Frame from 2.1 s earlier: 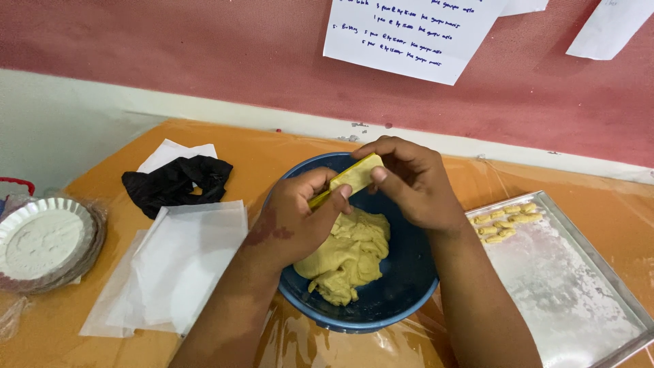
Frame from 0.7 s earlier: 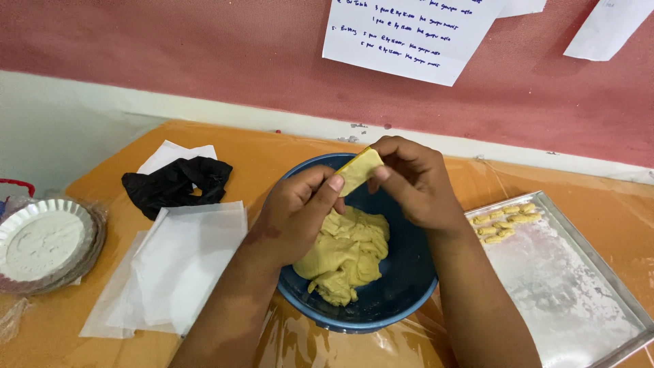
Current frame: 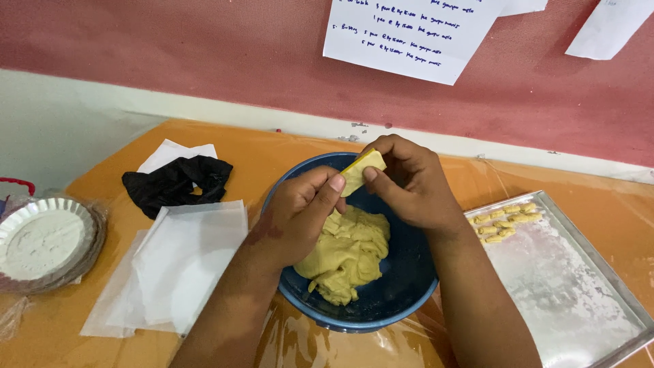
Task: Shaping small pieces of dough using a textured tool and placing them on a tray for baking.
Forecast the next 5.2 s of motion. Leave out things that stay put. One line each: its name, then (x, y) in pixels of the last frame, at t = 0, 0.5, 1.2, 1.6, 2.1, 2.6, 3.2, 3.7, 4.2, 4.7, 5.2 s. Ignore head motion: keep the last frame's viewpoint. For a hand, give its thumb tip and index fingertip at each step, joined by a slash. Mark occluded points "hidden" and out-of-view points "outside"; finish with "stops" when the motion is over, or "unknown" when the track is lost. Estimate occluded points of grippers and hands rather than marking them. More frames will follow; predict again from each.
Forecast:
yellow ridged plastic paddle: (348, 169) (349, 169) (353, 165) (353, 166) (356, 172) stops
flat dough piece curled into a ridged roll: (362, 171) (361, 170) (364, 154) (361, 151) (365, 153) (366, 153) (368, 154) (371, 148) (377, 146) (382, 144) (384, 139)
left hand: (338, 176)/(349, 204) (334, 181)/(350, 195) (340, 194)/(360, 177) (343, 198)/(360, 178) (345, 202)/(360, 181) (346, 204)/(360, 182) (347, 208)/(360, 184) stops
right hand: (365, 171)/(359, 165) (358, 169)/(353, 155) (345, 186)/(360, 119) (356, 170)/(365, 116) (363, 168)/(371, 113) (362, 170)/(373, 112) (355, 173)/(376, 110) (363, 166)/(383, 115) (389, 138)/(392, 133) (373, 147)/(381, 130) (373, 149)/(386, 127)

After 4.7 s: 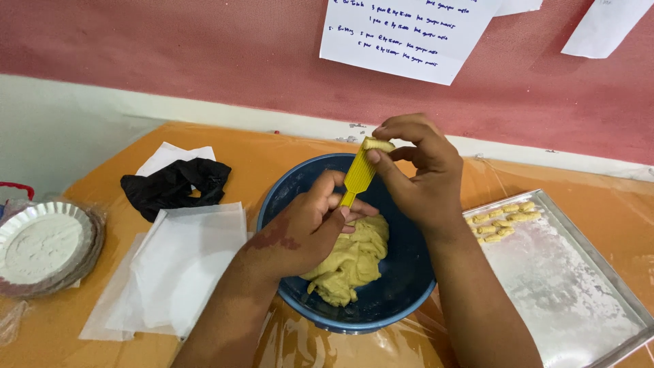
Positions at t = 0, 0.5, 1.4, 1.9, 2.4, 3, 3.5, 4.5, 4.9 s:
yellow ridged plastic paddle: (359, 176) (359, 174) (361, 161) (363, 165) (365, 166) (363, 164) (302, 138) (295, 149) (310, 152)
flat dough piece curled into a ridged roll: (379, 144) (381, 139) outside (542, 226) (524, 224) (524, 223) (523, 222) (523, 215) (523, 215)
left hand: (345, 209)/(357, 186) (346, 210)/(356, 185) (355, 198)/(358, 178) (356, 198)/(360, 182) (355, 198)/(361, 185) (352, 197)/(359, 182) (305, 175)/(311, 148) (327, 183)/(303, 171) (337, 179)/(324, 164)
right hand: (370, 148)/(378, 130) (370, 150)/(384, 127) outside (538, 233)/(537, 224) (526, 230)/(519, 222) (529, 229)/(524, 219) (440, 208)/(438, 195) (350, 162)/(332, 169) (336, 190)/(334, 158)

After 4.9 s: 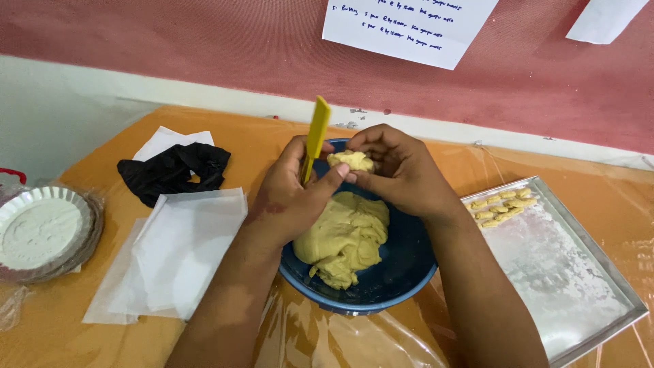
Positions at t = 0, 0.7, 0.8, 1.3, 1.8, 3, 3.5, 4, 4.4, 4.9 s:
yellow ridged plastic paddle: (316, 137) (314, 142) (307, 139) (305, 142) (316, 155) (337, 174) (333, 159) (327, 148) (325, 130) (327, 142)
lump of yellow dough: (350, 162) (340, 165) (336, 166) (333, 170) (336, 186) (341, 189) hidden hidden hidden hidden
small dough ball: hidden hidden hidden hidden hidden (372, 142) (363, 162) (360, 164) (373, 147) (380, 141)
left hand: (343, 165)/(329, 149) (349, 162)/(344, 157) (344, 164)/(337, 156) (338, 171)/(325, 151) (335, 168)/(338, 166) (334, 182)/(338, 174) (352, 182)/(346, 169) (340, 162)/(335, 171) (315, 145)/(330, 148) (322, 156)/(326, 147)
right hand: (341, 176)/(340, 144) (352, 162)/(348, 151) (351, 162)/(346, 154) (356, 159)/(348, 153) (348, 164)/(338, 155) (381, 135)/(363, 121) (366, 150)/(356, 147) (350, 172)/(347, 152) (361, 155)/(356, 134) (372, 144)/(362, 128)

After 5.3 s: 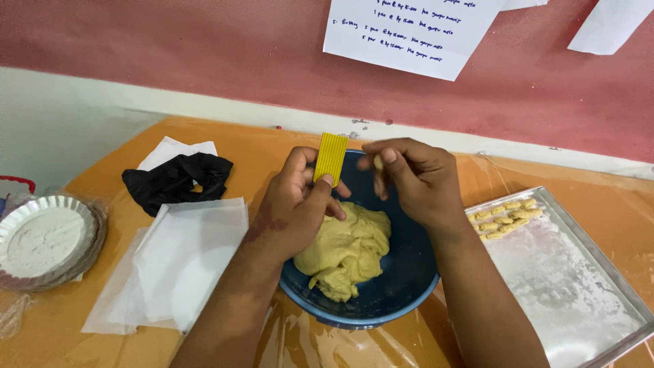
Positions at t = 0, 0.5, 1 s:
small dough ball: (379, 162) (371, 164) (349, 175)
left hand: (326, 180)/(329, 161) (325, 185)/(336, 170) (338, 176)/(348, 179)
right hand: (384, 147)/(367, 150) (361, 175)/(373, 153) (346, 179)/(343, 160)

